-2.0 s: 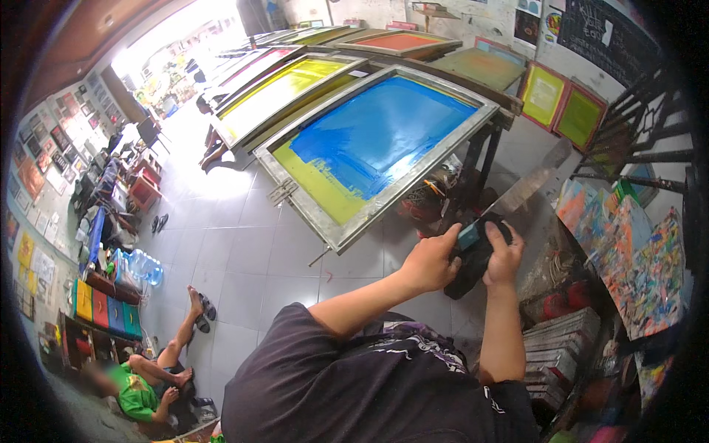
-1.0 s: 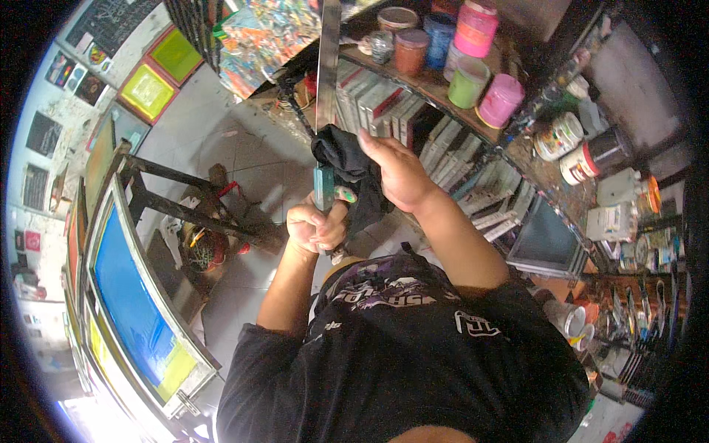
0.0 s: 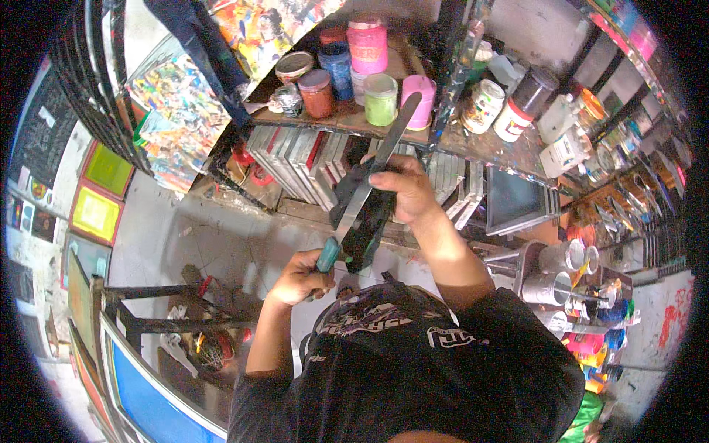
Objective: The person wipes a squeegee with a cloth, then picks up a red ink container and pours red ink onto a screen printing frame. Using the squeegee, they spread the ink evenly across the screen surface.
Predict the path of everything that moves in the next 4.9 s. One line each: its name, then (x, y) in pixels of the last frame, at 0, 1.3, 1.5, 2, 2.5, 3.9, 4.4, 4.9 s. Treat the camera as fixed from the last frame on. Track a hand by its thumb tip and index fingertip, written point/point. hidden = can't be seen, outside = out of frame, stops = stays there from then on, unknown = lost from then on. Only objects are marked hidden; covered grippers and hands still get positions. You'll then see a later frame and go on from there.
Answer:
long metal ink spatula with teal handle: (368, 185) (347, 203) (342, 187) (345, 190) (306, 185) (349, 202) (337, 224) (317, 233)
black cloth rag: (366, 213) (368, 214) (374, 189) (346, 232) (335, 207) (375, 173) (407, 215) (431, 151)
left hand: (330, 284)/(342, 259) (302, 272)/(304, 247) (302, 267)/(301, 241) (313, 268)/(308, 245) (290, 263)/(319, 244) (319, 264)/(309, 270) (307, 267)/(294, 280) (302, 273)/(295, 290)
right hand: (372, 182)/(361, 165) (377, 165)/(377, 155) (341, 218)/(335, 202) (349, 217)/(339, 202) (333, 188)/(327, 176) (356, 167)/(421, 119) (429, 174)/(432, 180) (448, 126)/(448, 120)

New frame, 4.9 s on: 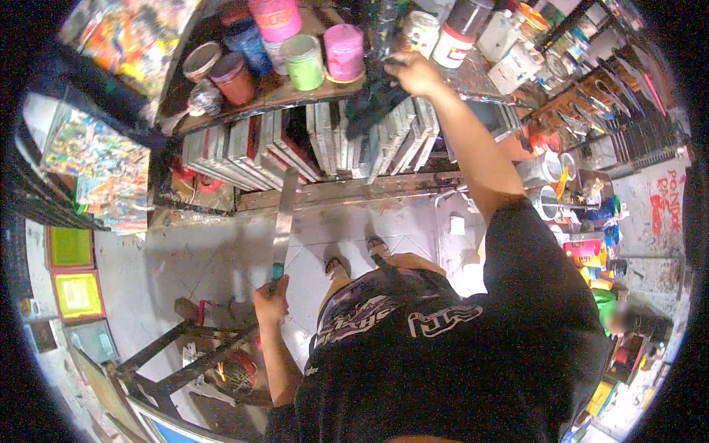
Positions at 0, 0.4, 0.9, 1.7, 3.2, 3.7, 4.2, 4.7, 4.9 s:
long metal ink spatula with teal handle: (284, 227) (287, 226) (307, 197) (289, 200) (311, 440) outside hidden hidden hidden
black cloth rag: (374, 100) (387, 116) (386, 119) (386, 119) (386, 119) (386, 119) (386, 119) (386, 119) (392, 115)
left hand: (285, 275)/(285, 293) (296, 274)/(296, 292) (328, 245)/(329, 263) (312, 259)/(273, 256) outside outside (247, 286)/(257, 270) (303, 225)/(301, 225) (298, 237)/(305, 236)
right hand: (385, 69)/(383, 62) (420, 101)/(423, 94) (390, 130)/(394, 95) (357, 210)/(345, 201) (278, 318)/(271, 314) (285, 265)/(276, 258) (366, 187)/(366, 180) (401, 134)/(415, 118) (385, 134)/(396, 120)

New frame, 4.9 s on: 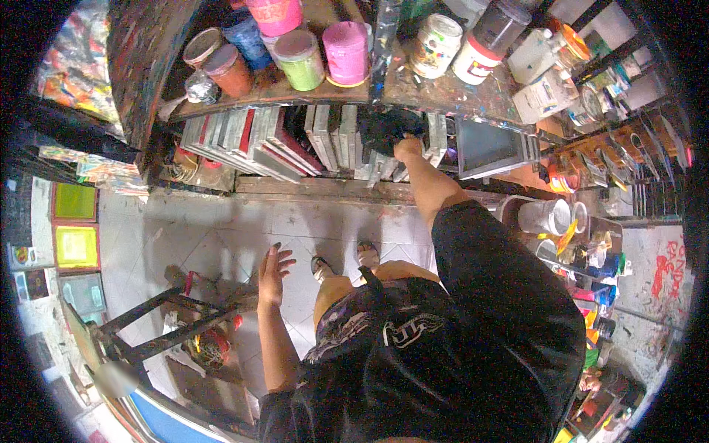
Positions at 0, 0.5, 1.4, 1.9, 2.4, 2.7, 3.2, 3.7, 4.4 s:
black cloth rag: (388, 128) (299, 232) (291, 314) (255, 303) (252, 314) (240, 320) (214, 295) (166, 391) (150, 416)
left hand: (268, 250)/(279, 246) (285, 195)/(306, 178) (260, 209)/(268, 227) (232, 232)/(248, 230) (203, 252)/(222, 244) (212, 261)/(228, 231) (185, 329)/(213, 250) (176, 379)/(166, 353) (162, 418)/(170, 418)
right hand: (384, 144)/(398, 130) (324, 204)/(310, 184) (314, 293)/(301, 247) (287, 292)/(233, 251) (298, 294)/(235, 260) (248, 269)/(224, 230) (212, 237)/(212, 243) (188, 369)/(174, 364) (158, 402)/(151, 404)

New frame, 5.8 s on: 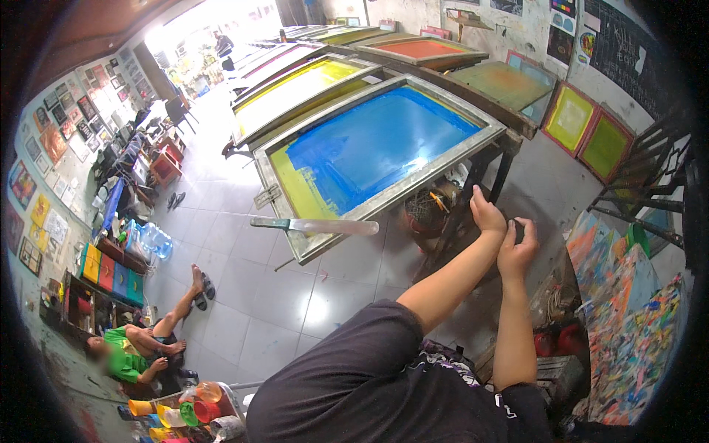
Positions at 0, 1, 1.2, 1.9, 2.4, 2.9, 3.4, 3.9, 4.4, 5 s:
black cloth rag: (514, 235) (514, 286) (527, 297) (534, 268) (531, 280) (509, 311) (488, 278) (467, 228) (490, 271) (458, 412)
left hand: (471, 185)/(478, 185) (504, 196)/(517, 207) (498, 194)/(542, 204) (516, 236)/(546, 233) (532, 270)/(532, 246) (514, 299)/(521, 258) (472, 289)/(465, 237) (474, 228)/(486, 233) (509, 264)/(492, 276) (460, 410)/(464, 419)
right hand: (513, 223)/(517, 221) (512, 277)/(518, 268) (531, 277)/(534, 269) (526, 260)/(538, 243) (537, 260)/(531, 259) (532, 271)/(520, 279) (505, 241)/(492, 242) (475, 247)/(483, 227) (454, 308)/(494, 276) (465, 419)/(481, 419)

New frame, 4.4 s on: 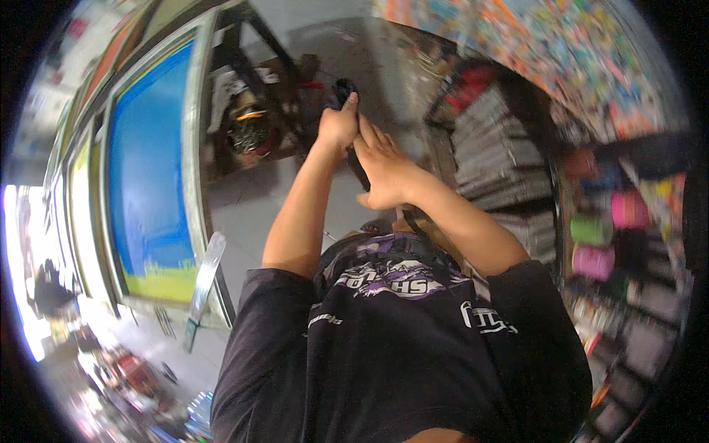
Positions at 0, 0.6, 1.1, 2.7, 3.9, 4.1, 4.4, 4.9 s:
black cloth rag: (349, 116) (484, 247) (501, 324) (514, 337) (503, 329) (487, 332) (520, 352) (518, 387)
left hand: (357, 92)/(356, 117) (483, 245)/(494, 243) (504, 333)/(512, 329) (532, 288)/(537, 334) (511, 340)/(514, 335) (515, 327)/(508, 326) (545, 313)/(531, 358) (546, 301)/(545, 358)
right hand: (363, 186)/(356, 119) (497, 247)/(508, 231) (500, 320)/(504, 314) (524, 382)/(543, 359) (523, 382)/(538, 339) (510, 363)/(531, 335) (530, 358)/(537, 352) (532, 393)/(541, 383)

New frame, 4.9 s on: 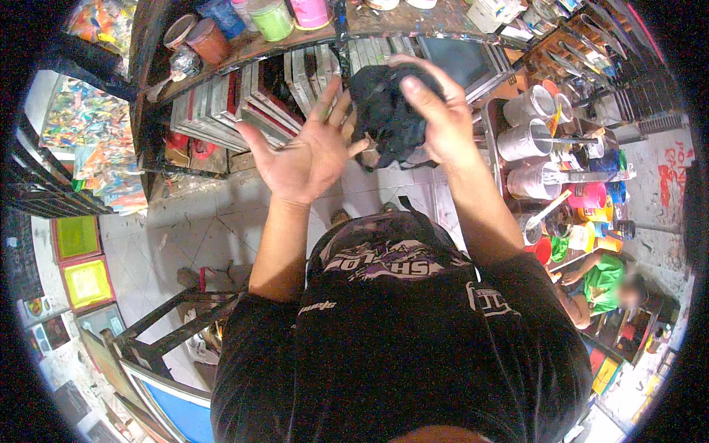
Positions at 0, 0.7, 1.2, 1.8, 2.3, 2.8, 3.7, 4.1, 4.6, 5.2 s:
black cloth rag: (390, 113) (380, 124) (362, 131) (353, 132) (371, 131) (398, 117) (365, 124) (385, 140) (361, 187) (400, 111)
left hand: (230, 128)/(339, 77) (227, 146)/(339, 73) (246, 176)/(336, 87) (313, 205)/(313, 103) (359, 194)/(335, 96) (213, 155)/(313, 80) (424, 220)/(342, 97) (403, 232)/(335, 99) (382, 206)/(302, 92) (359, 170)/(352, 134)
right hand: (401, 84)/(389, 67) (364, 112)/(362, 90) (354, 132)/(345, 116) (345, 132)/(343, 122) (352, 114)/(344, 97) (382, 98)/(383, 82) (344, 113)/(328, 97) (375, 86)/(365, 82) (359, 191)/(350, 183) (462, 32)/(414, 34)

